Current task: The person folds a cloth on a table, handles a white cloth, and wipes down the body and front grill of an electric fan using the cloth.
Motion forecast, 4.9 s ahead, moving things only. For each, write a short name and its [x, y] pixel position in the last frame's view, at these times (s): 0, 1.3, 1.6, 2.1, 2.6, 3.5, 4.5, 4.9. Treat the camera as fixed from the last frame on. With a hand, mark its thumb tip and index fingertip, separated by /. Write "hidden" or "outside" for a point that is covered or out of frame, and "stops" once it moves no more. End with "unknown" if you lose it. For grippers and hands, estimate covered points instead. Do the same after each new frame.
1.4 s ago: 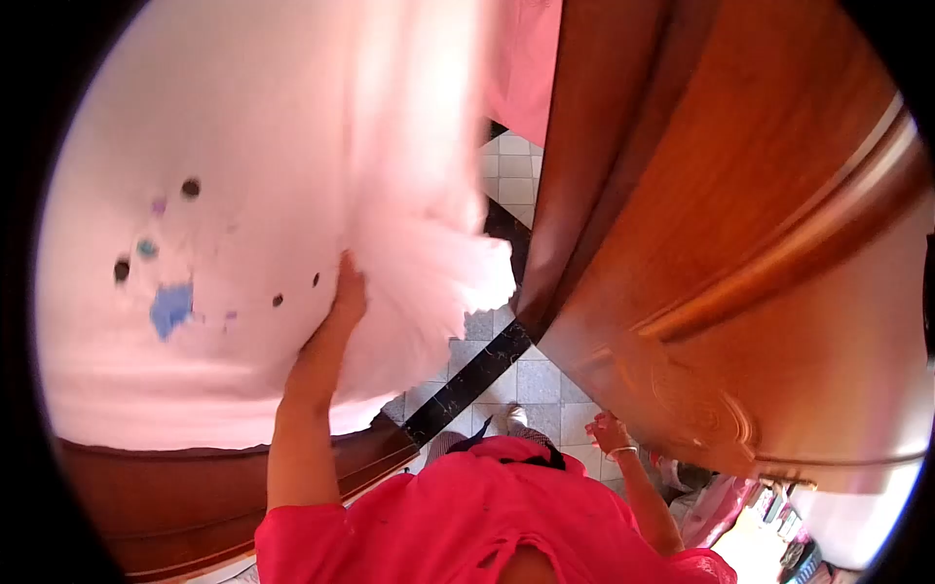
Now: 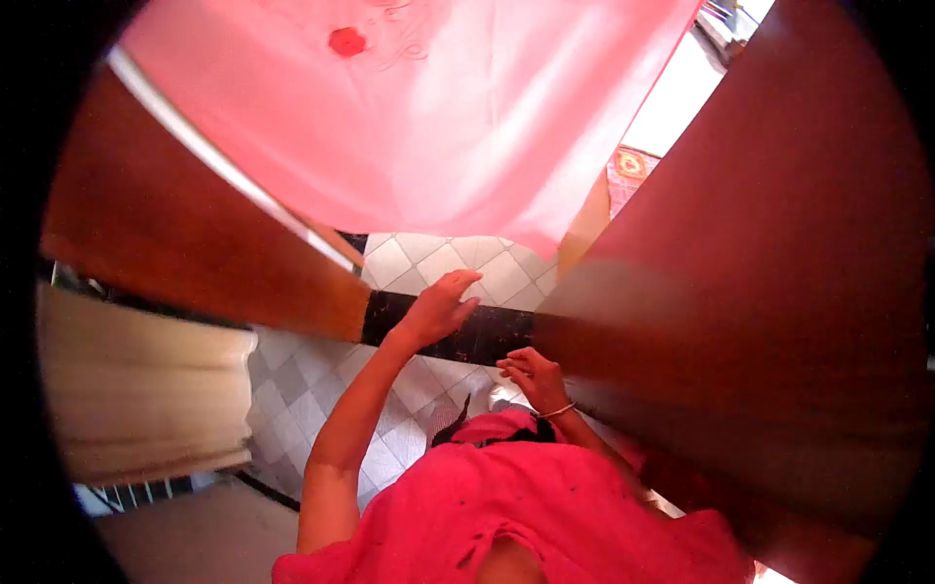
dark blue cloth: hidden [705, 190] [705, 194] [638, 73] [536, 154] [550, 488] outside outside
pale pink patched door curtain: hidden hidden hidden hidden [576, 273] [576, 273] outside hidden
bright pink door curtain: [424, 114] [413, 94] [489, 65] [528, 53] outside [554, 177] hidden hidden
left hand: [474, 301]/[479, 276] [432, 81]/[440, 67] [502, 106]/[496, 113] [558, 18]/[570, 30] [522, 139]/[537, 156] [575, 492]/[593, 486] outside outside
right hand: [508, 367]/[510, 358] [694, 185]/[699, 184] [702, 200]/[713, 197] [649, 81]/[638, 73] [530, 153]/[540, 151] [467, 576]/[480, 568] outside outside

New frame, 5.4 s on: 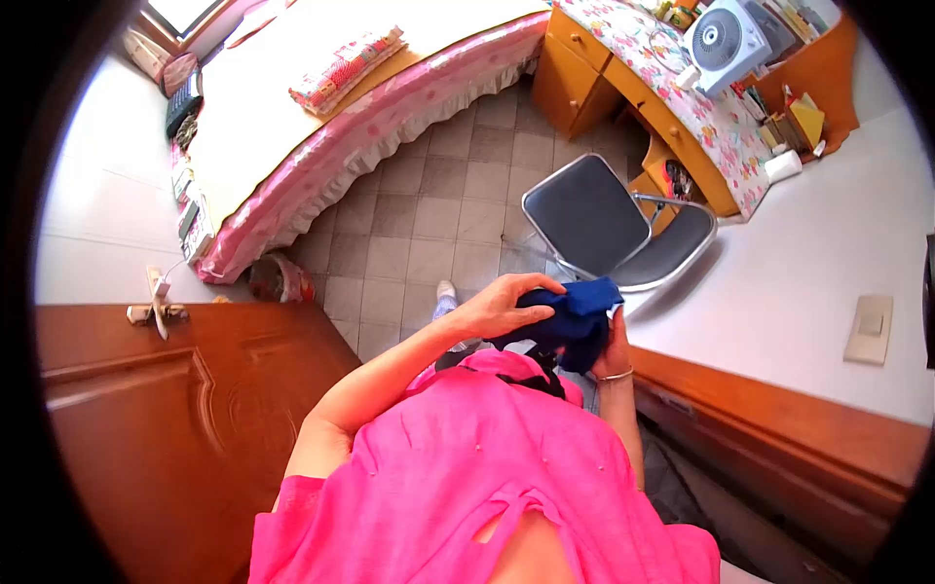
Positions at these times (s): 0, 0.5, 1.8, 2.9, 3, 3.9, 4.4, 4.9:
dark blue cloth: [567, 321] [546, 152] [598, 11] [608, 7] [606, 8] [601, 5] outside outside
left hand: [552, 312]/[563, 293] [498, 156]/[498, 165] outside outside outside outside outside [569, 2]/outside
right hand: [623, 308]/[578, 299] [569, 152]/[563, 140] [590, 10]/[594, 14] [602, 6]/[606, 9] [600, 8]/[604, 11] outside outside outside

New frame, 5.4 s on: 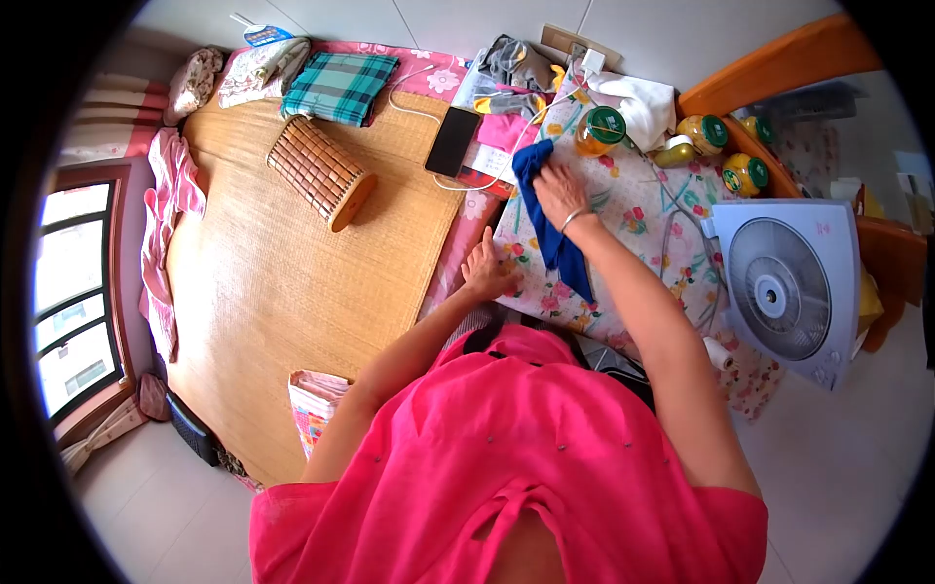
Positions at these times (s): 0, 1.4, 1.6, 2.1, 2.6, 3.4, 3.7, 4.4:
dark blue cloth: [545, 212] [543, 211] [562, 213] [568, 214] [620, 227] [604, 225] [558, 283] [536, 293]
left hand: [519, 282]/[484, 227] [518, 279]/[485, 227] [518, 278]/[485, 227] [519, 279]/[486, 227] [519, 278]/[486, 230] [519, 279]/[487, 230] [513, 280]/[490, 230] [475, 292]/[477, 278]
right hand: [540, 189]/[536, 179] [545, 196]/[542, 181] [570, 198]/[567, 180] [565, 210]/[570, 189] [618, 212]/[630, 196] [600, 232]/[605, 217] [544, 308]/[534, 291] [528, 316]/[513, 303]

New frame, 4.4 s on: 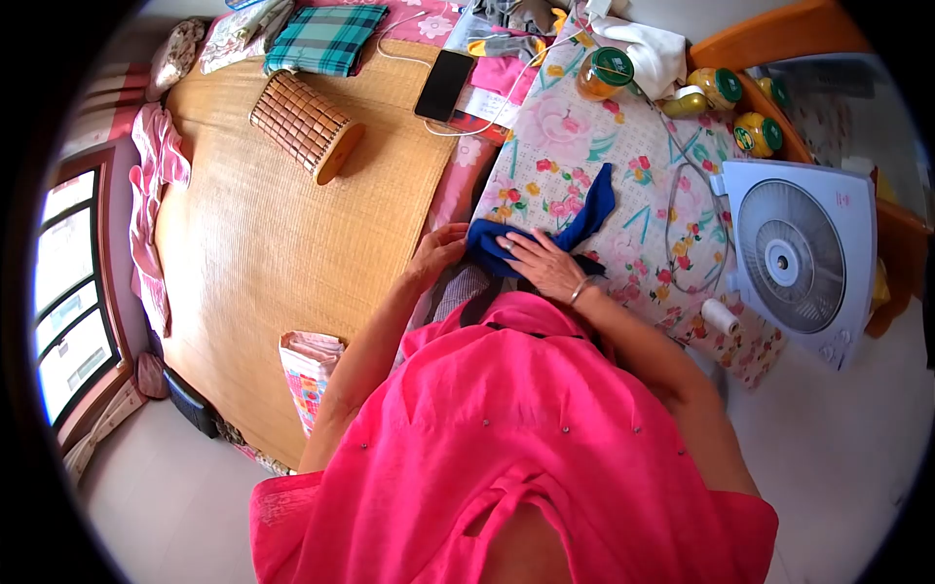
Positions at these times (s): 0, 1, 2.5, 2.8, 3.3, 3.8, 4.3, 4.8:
dark blue cloth: [533, 242] [627, 179] [633, 222] [646, 183] [647, 187] [644, 190] [645, 193] [642, 199]
left hand: [467, 241]/[470, 227] [465, 242]/[464, 243] [523, 222]/[550, 184] stops
right hand: [525, 267]/[508, 253] [614, 185]/[622, 158] [631, 236]/[639, 211] [652, 189]/[661, 167] stops

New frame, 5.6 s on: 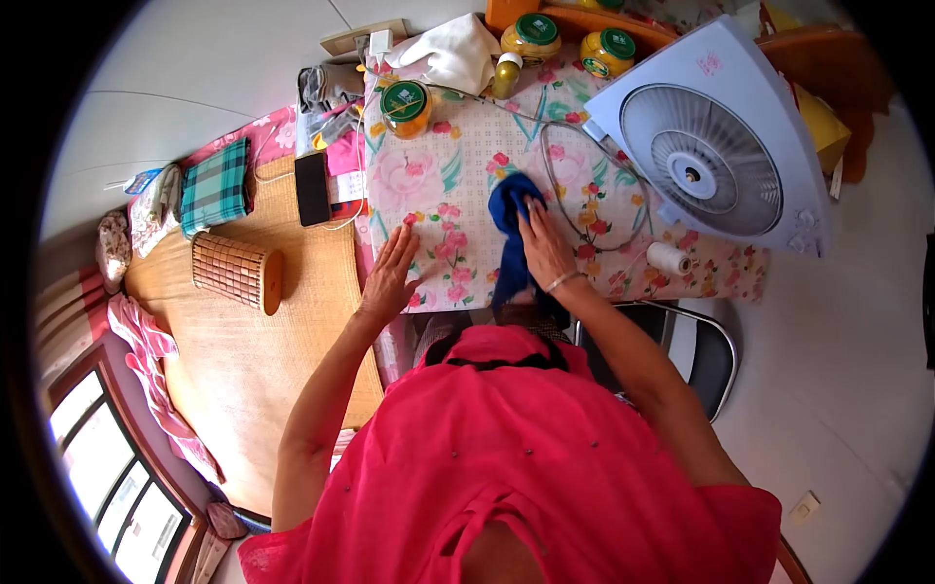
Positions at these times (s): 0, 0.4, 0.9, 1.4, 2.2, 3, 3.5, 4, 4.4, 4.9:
dark blue cloth: [514, 231] [513, 196] [506, 190] [521, 222] [512, 216] [516, 218] [514, 217] [503, 159] [511, 180] [510, 181]
right hand: [528, 234]/[522, 209] [522, 192]/[518, 167] [516, 181]/[511, 157] [526, 199]/[516, 197] [517, 218]/[515, 207] [510, 227]/[509, 213] [514, 225]/[510, 211] [499, 160]/[497, 138] [507, 183]/[503, 162] [505, 187]/[502, 168]

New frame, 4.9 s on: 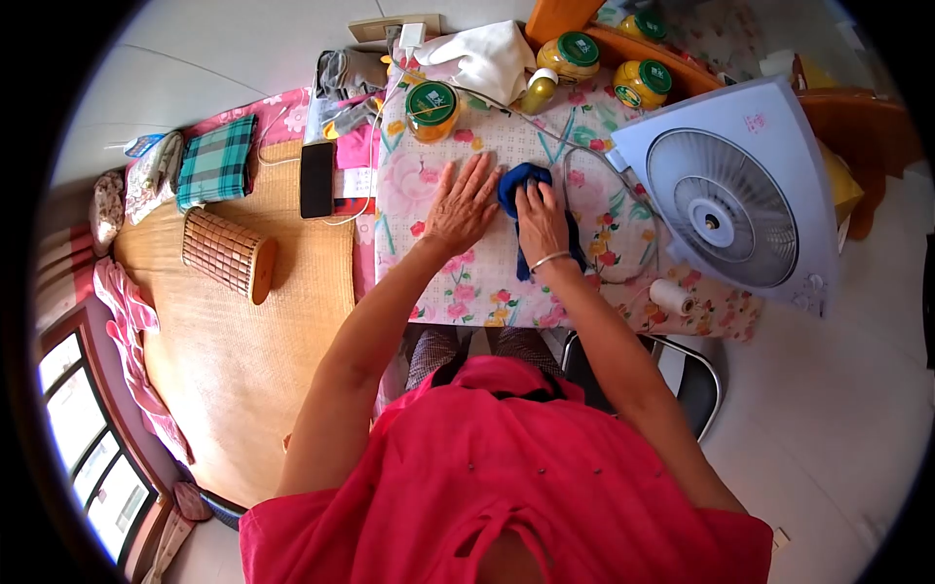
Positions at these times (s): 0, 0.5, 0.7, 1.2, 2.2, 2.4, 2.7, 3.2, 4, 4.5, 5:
dark blue cloth: [527, 201] [526, 205] [525, 174] [493, 219] [466, 199] [467, 264] [444, 209] [428, 234] [443, 277] [423, 260] [403, 227]
right hand: [521, 207]/[521, 187] [522, 210]/[522, 191] [520, 175]/[521, 160] [460, 225]/[453, 207] [433, 201]/[426, 183] [433, 289]/[421, 271] [423, 210]/[411, 194] [415, 225]/[397, 213] [485, 275]/[460, 251] [441, 288]/[439, 267] [406, 263]/[408, 245]

